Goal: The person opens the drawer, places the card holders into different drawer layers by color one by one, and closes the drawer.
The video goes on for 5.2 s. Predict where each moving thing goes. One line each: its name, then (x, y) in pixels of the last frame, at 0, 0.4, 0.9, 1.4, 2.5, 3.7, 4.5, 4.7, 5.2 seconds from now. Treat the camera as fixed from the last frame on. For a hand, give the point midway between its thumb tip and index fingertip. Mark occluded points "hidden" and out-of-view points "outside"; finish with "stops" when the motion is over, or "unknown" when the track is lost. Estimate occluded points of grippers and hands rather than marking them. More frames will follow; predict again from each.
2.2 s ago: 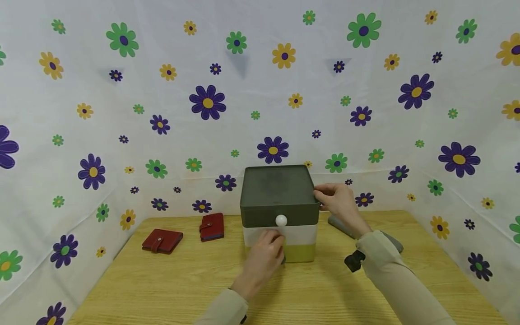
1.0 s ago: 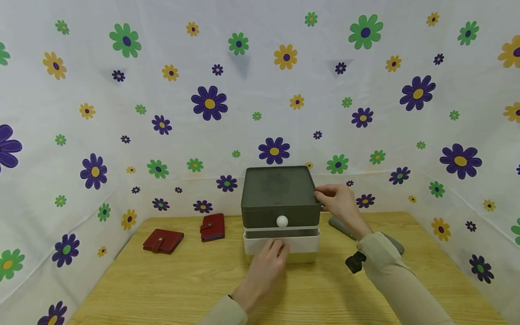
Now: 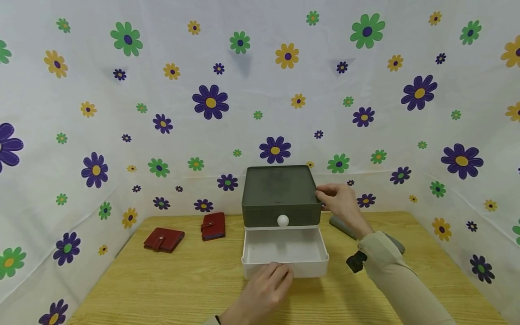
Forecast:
left hand: (281, 267) (281, 272) (280, 273) (278, 273) (223, 227) (177, 232) (177, 239) (171, 236) (161, 239)

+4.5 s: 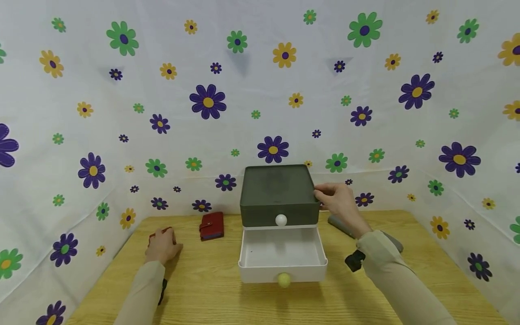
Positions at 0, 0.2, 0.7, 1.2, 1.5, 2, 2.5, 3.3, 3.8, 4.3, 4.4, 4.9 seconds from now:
red card holder: (162, 237) (162, 237) (162, 239) (166, 237) (172, 231) (179, 224) (194, 222) (225, 231) (248, 243) (258, 245) stops
left hand: (175, 239) (169, 237) (160, 239) (160, 237) (166, 230) (172, 217) (182, 215) (210, 222) (235, 234) (252, 241) (253, 241) (258, 240)

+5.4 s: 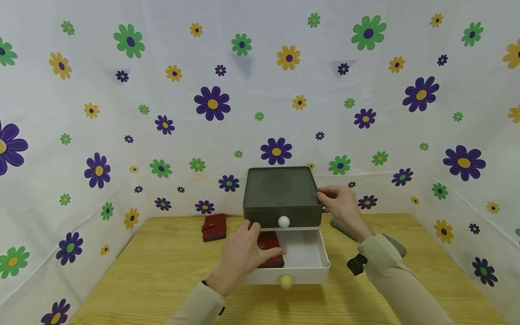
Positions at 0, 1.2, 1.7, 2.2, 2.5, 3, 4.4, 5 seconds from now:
left hand: (262, 240) (227, 224) (213, 226) (211, 229) (211, 226) (213, 225) (203, 233) (196, 224)

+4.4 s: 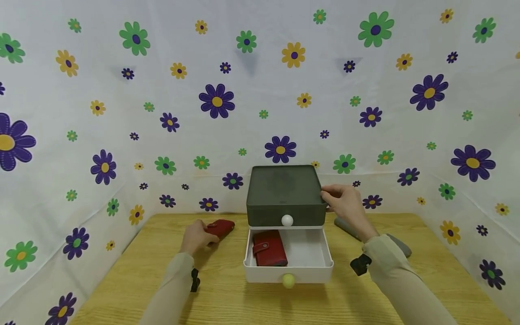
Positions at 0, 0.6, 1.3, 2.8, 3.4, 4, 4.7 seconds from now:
red card holder: (219, 229) (212, 219) (207, 215) (241, 237) (271, 248) (289, 251) (300, 250)
left hand: (207, 231) (200, 221) (195, 216) (221, 231) (248, 239) (271, 243) (278, 243)

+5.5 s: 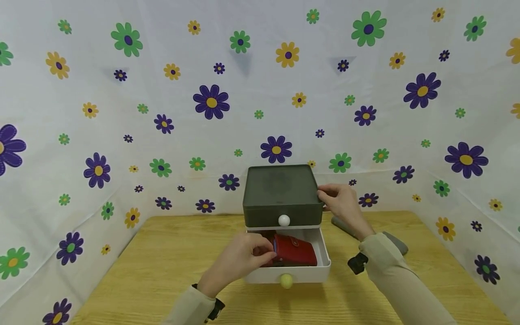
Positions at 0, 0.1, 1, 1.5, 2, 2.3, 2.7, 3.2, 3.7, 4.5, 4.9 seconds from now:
white drawer with yellow-green knob: (286, 260) (286, 260) (286, 260) (286, 260) (286, 257) (286, 256) (285, 252) (285, 248) (284, 244) (284, 237) (284, 236)
left hand: (266, 250) (267, 252) (284, 286) (282, 280) (282, 277) (280, 273) (280, 264) (281, 253) (280, 247) (277, 237) (278, 237)

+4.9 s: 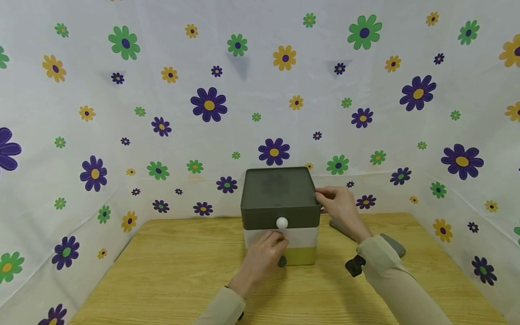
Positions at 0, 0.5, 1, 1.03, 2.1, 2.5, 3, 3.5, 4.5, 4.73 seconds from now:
yellow-green drawer with dark knob: (284, 256) (284, 256) (284, 256) (284, 256) (284, 256) (284, 256) (280, 256) (279, 257) (281, 270) (281, 272)
left hand: (276, 239) (275, 242) (265, 232) (263, 230) (245, 200) stops
right hand: (304, 191) (304, 191) (305, 191) (305, 192) (293, 231) (279, 251) (272, 256) (271, 258) (272, 279) (272, 283)

